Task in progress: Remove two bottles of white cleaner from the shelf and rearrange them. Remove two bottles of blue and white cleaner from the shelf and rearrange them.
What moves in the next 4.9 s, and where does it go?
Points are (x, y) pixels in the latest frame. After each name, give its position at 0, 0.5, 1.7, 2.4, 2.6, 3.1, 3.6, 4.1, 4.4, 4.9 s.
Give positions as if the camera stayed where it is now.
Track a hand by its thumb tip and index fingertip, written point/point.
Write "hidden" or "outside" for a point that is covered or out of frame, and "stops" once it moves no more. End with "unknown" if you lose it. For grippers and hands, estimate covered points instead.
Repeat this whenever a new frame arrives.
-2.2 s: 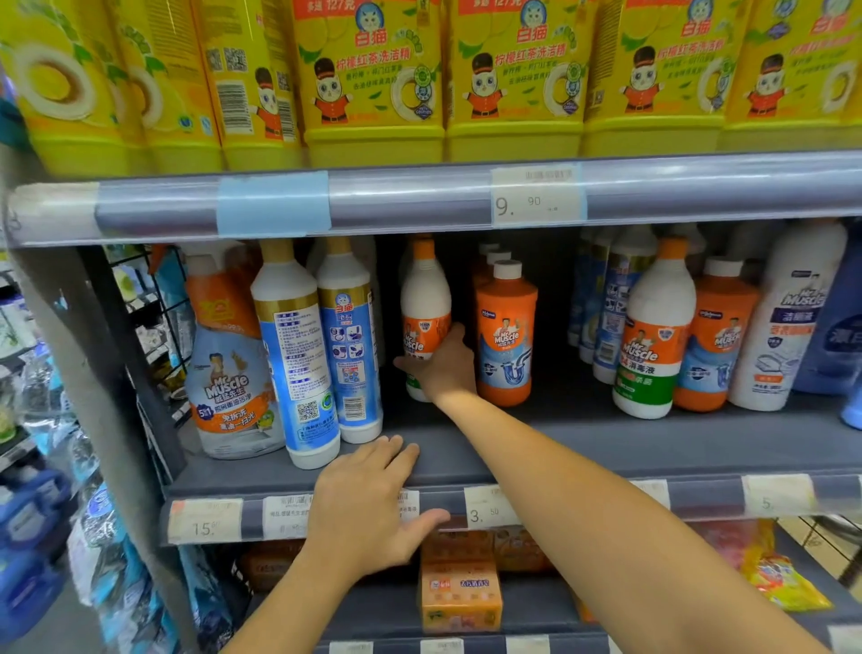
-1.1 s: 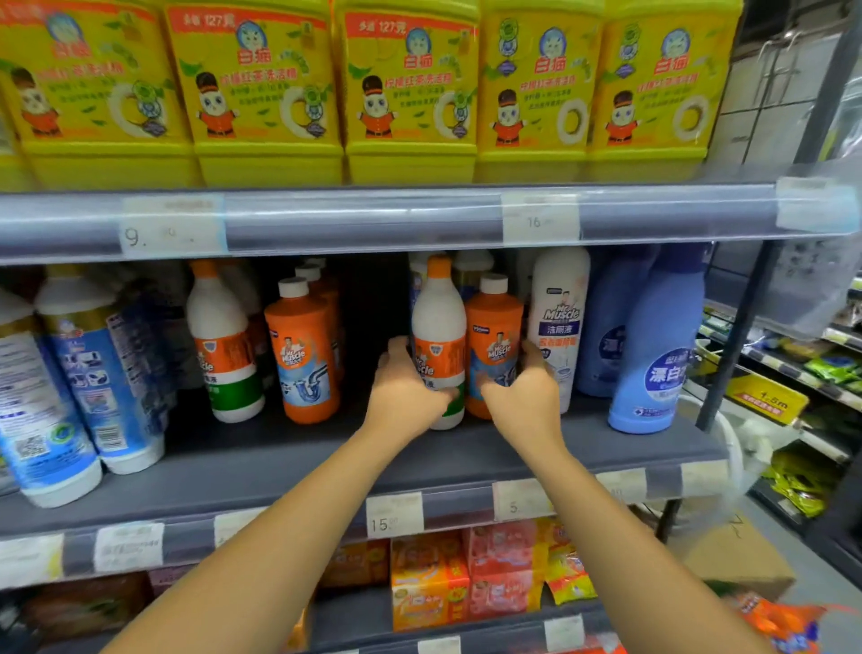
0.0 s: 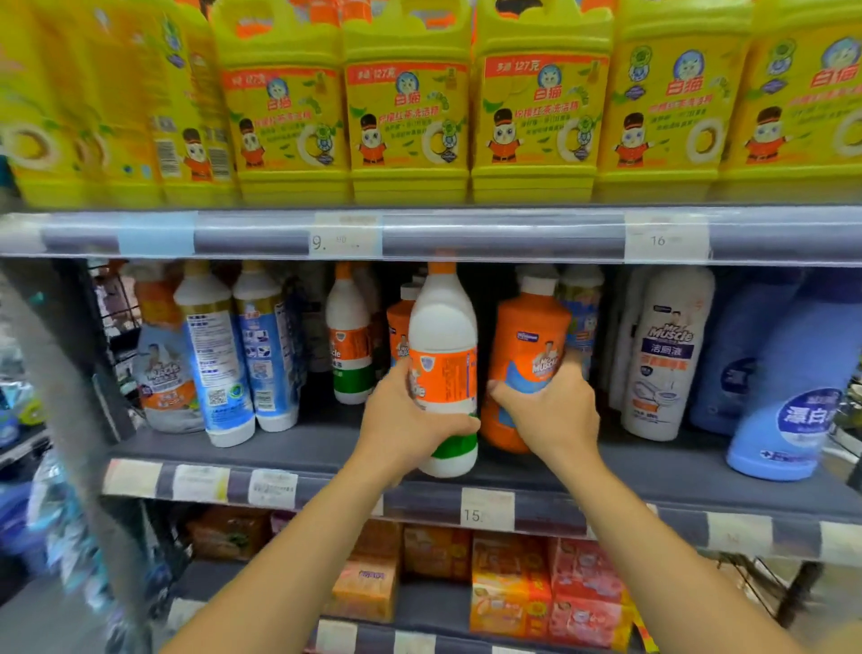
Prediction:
white cleaner bottle with orange and green label: (443, 371) (301, 368) (337, 354) stops
orange drain cleaner bottle: (527, 361) (411, 367) (406, 373) stops
blue and white cleaner bottle: (214, 355) (214, 355) (214, 355) (214, 355) (214, 355) (221, 348) (208, 349) (176, 378) (198, 426) (443, 458)
blue and white cleaner bottle: (267, 347) (267, 347) (267, 347) (267, 347) (267, 347) (265, 341) (271, 340) (253, 373) (280, 417) (538, 448)
left hand: (477, 426)/(446, 371) (339, 414)/(308, 372) (361, 413)/(342, 382) (357, 425)/(336, 397) (292, 420)/(284, 404) (249, 401)/(206, 376) (246, 391)/(208, 379) (216, 434)/(183, 394) (248, 490)/(212, 441) (475, 545)/(444, 475)
right hand: (491, 380)/(539, 364) (378, 386)/(430, 359) (409, 481)/(443, 440) (405, 478)/(434, 435) (333, 459)/(339, 427) (254, 365)/(282, 339) (247, 380)/(281, 351) (233, 399)/(259, 374) (262, 455)/(283, 411) (523, 488)/(530, 441)

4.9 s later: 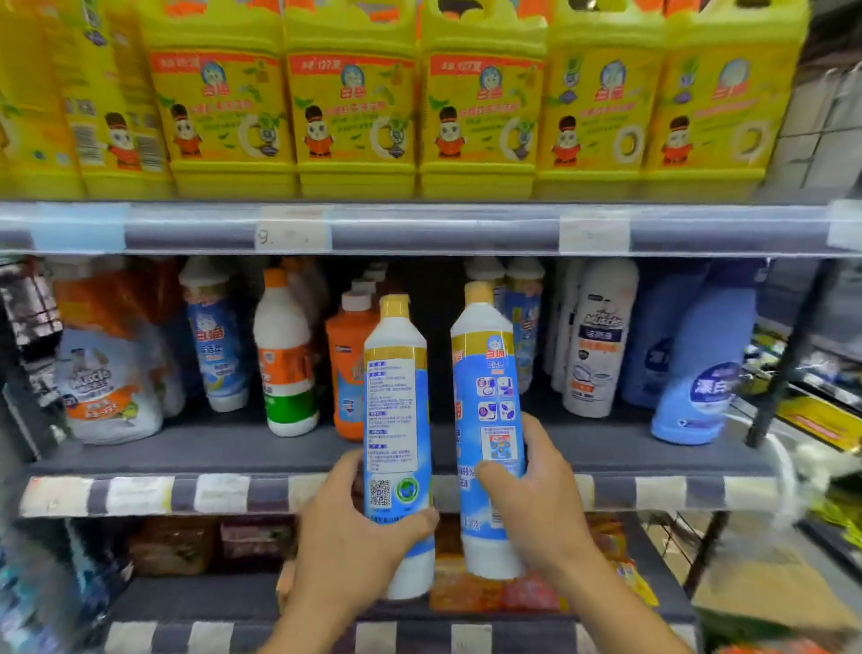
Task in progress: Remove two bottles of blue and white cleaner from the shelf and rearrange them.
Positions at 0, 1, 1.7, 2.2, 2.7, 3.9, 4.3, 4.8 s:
blue and white cleaner bottle: (399, 445) (465, 409) (466, 388) (467, 347) (481, 340) (488, 327) stops
blue and white cleaner bottle: (488, 429) (544, 357) (535, 339) stops
left hand: (432, 525)/(400, 461) (491, 464)/(464, 424) (491, 435)/(465, 405) (497, 388)/(463, 359) (504, 397)/(470, 349) (442, 488)/(431, 458) (248, 485)/(232, 455) (230, 385)/(196, 357)
right hand: (475, 467)/(480, 423) (525, 383)/(549, 366) (514, 377)/(537, 347) (539, 425)/(556, 399) (543, 474)/(551, 423) (529, 472)/(538, 439) (327, 517)/(330, 467) (207, 473)/(221, 435)

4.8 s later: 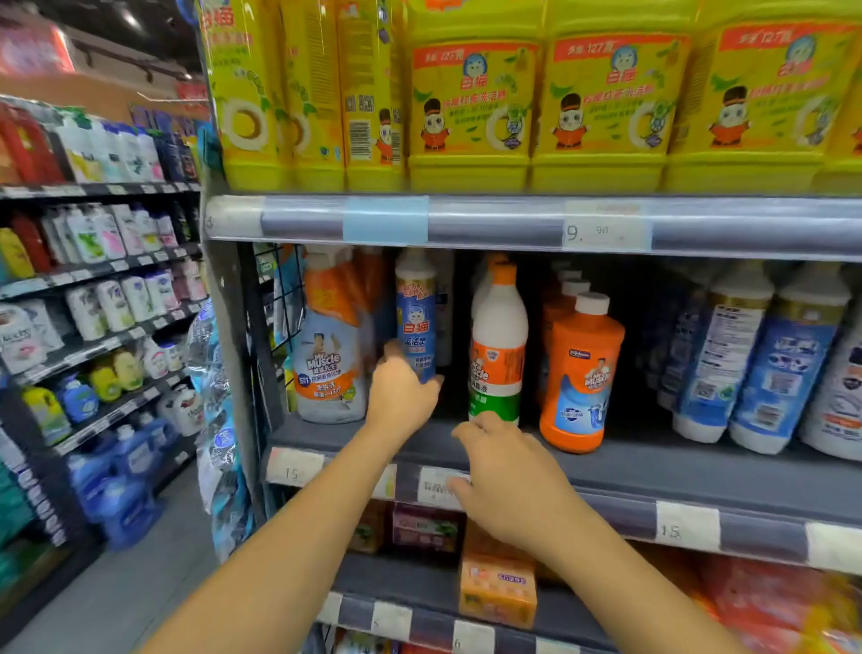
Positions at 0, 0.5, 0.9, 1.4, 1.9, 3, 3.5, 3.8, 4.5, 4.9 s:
blue and white cleaner bottle: (416, 321) (420, 320) (380, 350) (351, 387) (338, 400) (679, 518) outside (843, 441) (741, 371) (731, 372)
blue and white cleaner bottle: hidden hidden (413, 309) (411, 305) (417, 309) outside outside outside (859, 384) (831, 380)
left hand: (438, 379)/(404, 349) (436, 370)/(401, 340) (409, 401)/(380, 360) (377, 452)/(353, 402) (365, 461)/(340, 411) (760, 645)/(650, 525) outside outside/(824, 463) (789, 440)/(725, 383) (781, 438)/(710, 380)
right hand: (452, 470)/(454, 431) (446, 440)/(455, 404) (441, 390)/(447, 348) (388, 338)/(430, 320) (387, 328)/(416, 327) (758, 577)/(796, 543) outside outside (802, 421)/(830, 383) (785, 421)/(814, 376)

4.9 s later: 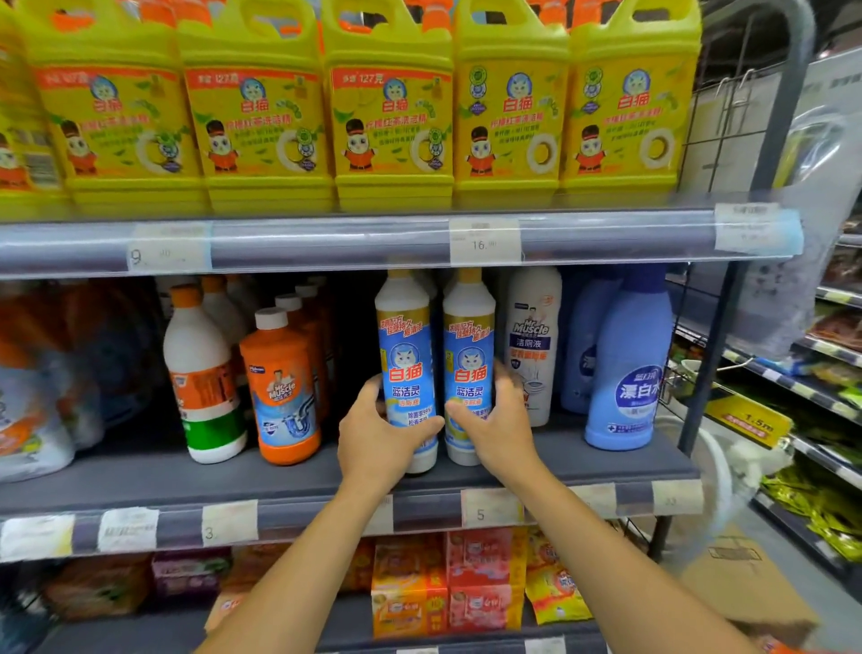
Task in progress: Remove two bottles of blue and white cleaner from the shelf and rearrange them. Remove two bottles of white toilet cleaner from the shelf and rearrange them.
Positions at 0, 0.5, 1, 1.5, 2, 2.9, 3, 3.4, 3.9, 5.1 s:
white toilet cleaner bottle: (531, 344) (531, 344) (531, 344) (527, 337) (534, 347) (749, 460) (768, 473) (749, 460) (729, 440) (753, 498)
white toilet cleaner bottle: hidden hidden hidden hidden hidden (551, 335) (551, 335) (524, 326) (519, 324) (593, 485)
left hand: (440, 419)/(395, 377) (452, 431)/(401, 378) (434, 442)/(401, 387) (439, 449)/(404, 408) (440, 450)/(405, 411) (589, 439)/(547, 393) (589, 426)/(538, 381) (543, 368)/(486, 345) (545, 367)/(483, 337) (621, 562)/(527, 448)
right hand: (447, 404)/(475, 361) (487, 449)/(505, 407) (513, 504)/(518, 448) (494, 384)/(547, 365) (498, 389)/(545, 373) (700, 548)/(776, 467) (715, 557)/(797, 483) (703, 546)/(776, 470) (674, 520)/(755, 447) (682, 588)/(769, 508)

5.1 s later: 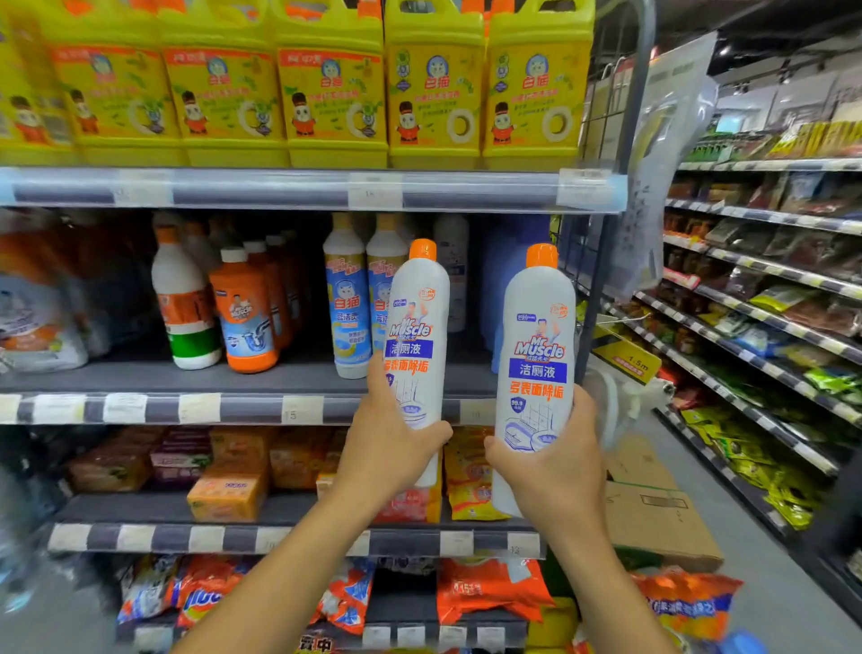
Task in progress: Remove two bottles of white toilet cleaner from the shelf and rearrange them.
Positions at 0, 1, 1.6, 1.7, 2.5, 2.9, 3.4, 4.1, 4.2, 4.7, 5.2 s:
white toilet cleaner bottle: (535, 378) (26, 375) (78, 292) (101, 286) (150, 272) (156, 271) (158, 272) hidden hidden hidden hidden
white toilet cleaner bottle: (416, 359) outside outside outside outside outside outside (59, 291) (78, 290) (124, 279) (138, 274)
left hand: (449, 423)/(396, 346) (5, 460)/outside outside outside outside outside outside (121, 340)/(85, 313) (136, 339)/(100, 315) (166, 321)/(137, 300) (182, 316)/(151, 298)
right hand: (484, 439)/(548, 386) outside/(70, 373) (56, 328)/(107, 314) (77, 323)/(130, 306) (133, 306)/(178, 283) (139, 304)/(185, 280) (123, 324)/(160, 309) (113, 422)/(157, 387) stops

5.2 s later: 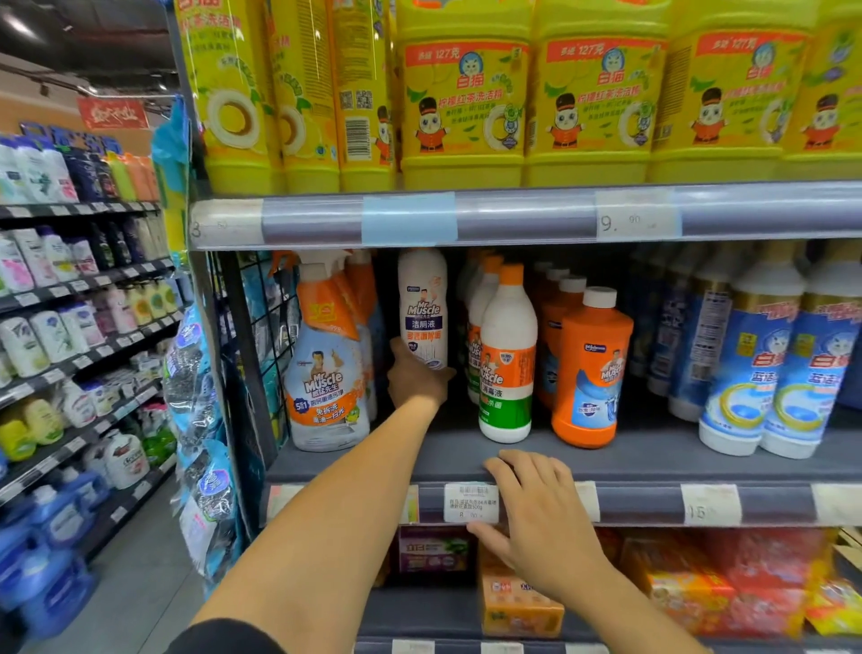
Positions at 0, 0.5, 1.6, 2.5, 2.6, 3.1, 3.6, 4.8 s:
white toilet cleaner bottle: hidden hidden outside (805, 307) (797, 306) (806, 316) outside hidden
left hand: (453, 369)/(410, 347) (453, 397)/(402, 380) outside outside/(823, 434) outside/(820, 438) outside/(842, 422) outside unknown
right hand: (469, 521)/(488, 469) (466, 521)/(486, 465) outside (758, 331)/(792, 318) (756, 324)/(783, 313) (748, 332)/(778, 330) outside unknown

